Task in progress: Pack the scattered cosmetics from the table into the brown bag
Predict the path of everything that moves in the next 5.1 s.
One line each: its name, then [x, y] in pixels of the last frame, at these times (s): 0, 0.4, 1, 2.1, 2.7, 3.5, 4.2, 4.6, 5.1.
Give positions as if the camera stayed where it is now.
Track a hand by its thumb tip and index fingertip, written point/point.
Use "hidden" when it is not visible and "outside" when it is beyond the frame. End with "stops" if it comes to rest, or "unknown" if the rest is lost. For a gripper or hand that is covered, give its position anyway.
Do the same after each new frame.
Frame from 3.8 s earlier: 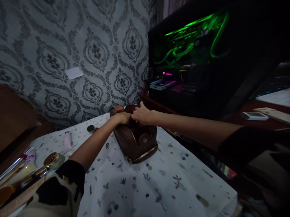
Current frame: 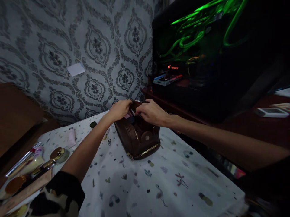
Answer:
small jar with yellow lid: hidden [63, 173] [63, 173] [61, 173] [63, 185] hidden hidden [77, 167] [77, 167]
left hand: [128, 107]/[132, 106] [127, 123]/[132, 125] [124, 134]/[124, 120] [71, 173]/[67, 165] [77, 178]/[79, 169] [86, 161]/[84, 160] [82, 162]/[83, 161] [56, 151]/[58, 147] [54, 151]/[57, 150]
right hand: [142, 114]/[137, 117] [153, 134]/[149, 140] [146, 152]/[133, 148] [98, 175]/[93, 177] [98, 176]/[93, 178] [102, 176]/[97, 180] [101, 177]/[97, 181] stops

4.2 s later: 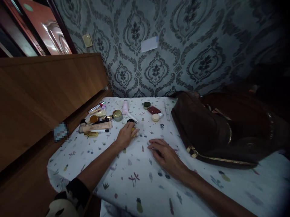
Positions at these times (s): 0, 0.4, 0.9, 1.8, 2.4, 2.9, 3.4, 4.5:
frosted jar with gold lid: [118, 115] [119, 116] [118, 116] [121, 127] [124, 134] [143, 146] [148, 148] [150, 146]
left hand: [137, 129]/[136, 128] [119, 111]/[120, 109] [118, 110]/[118, 111] [122, 118]/[121, 120] [121, 128]/[122, 126] [139, 143]/[141, 137] [140, 129]/[150, 133] [149, 127]/[153, 133]
right hand: [153, 149]/[148, 150] [153, 150]/[147, 149] [153, 150]/[147, 150] [152, 150]/[147, 149] [141, 152]/[136, 142] [152, 137]/[142, 132] [160, 137]/[148, 131] [162, 143]/[157, 136]

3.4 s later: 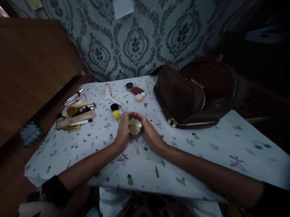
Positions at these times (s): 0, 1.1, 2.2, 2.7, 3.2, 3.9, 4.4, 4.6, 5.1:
frosted jar with gold lid: [135, 128] [140, 126] [142, 122] [164, 108] [241, 64] [208, 80] [204, 86] [203, 88] [200, 93]
left hand: [124, 111]/[134, 114] [131, 107]/[137, 113] [148, 121]/[141, 115] [170, 100]/[163, 95] [256, 44]/[224, 53] [207, 90]/[208, 83] [194, 98]/[197, 89] [196, 96]/[203, 88] [198, 82]/[195, 80]
right hand: [143, 115]/[133, 112] [146, 120]/[141, 115] [154, 113]/[140, 118] [170, 96]/[149, 106] outside/[209, 66] [200, 115]/[195, 98] [199, 119]/[190, 111] stops

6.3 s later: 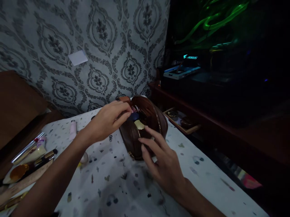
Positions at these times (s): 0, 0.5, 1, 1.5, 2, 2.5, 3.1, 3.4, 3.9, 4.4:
small jar with yellow lid: [82, 160] [82, 160] [82, 160] [82, 160] hidden hidden [90, 179] [90, 180] [90, 180] [92, 172]
right hand: [143, 146]/[137, 141] [149, 151]/[144, 144] [145, 158]/[139, 151] [107, 174]/[103, 172] [92, 170]/[89, 158] [84, 184]/[83, 166] [80, 198]/[83, 175] [78, 201]/[85, 176] [84, 200]/[82, 170] [83, 186]/[90, 168]

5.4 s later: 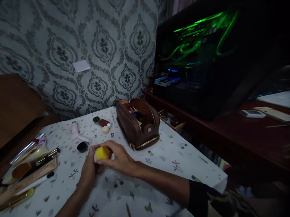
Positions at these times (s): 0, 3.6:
small jar with yellow lid: [102, 154] [146, 129]
right hand: [95, 164]/[98, 149] [159, 126]/[157, 127]

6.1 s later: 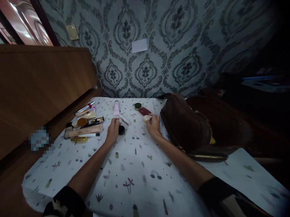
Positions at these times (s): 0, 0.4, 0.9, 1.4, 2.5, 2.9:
small black jar: [121, 130] [122, 129] [120, 129] [121, 129] [126, 130] [130, 131]
small cream round jar: [147, 118] [137, 121] [137, 121] [137, 122] [131, 124] hidden
slim white tube: [124, 119] [124, 119] [125, 123] [125, 125] stops
left hand: [117, 120]/[120, 121] [120, 120]/[124, 124] [116, 119]/[120, 121] [118, 120]/[121, 120] [121, 121]/[123, 125] [123, 122]/[124, 126]
right hand: [148, 121]/[147, 115] [147, 119]/[145, 117] [128, 125]/[126, 122] [142, 112]/[138, 112] [132, 117]/[130, 119] [129, 122]/[127, 122]

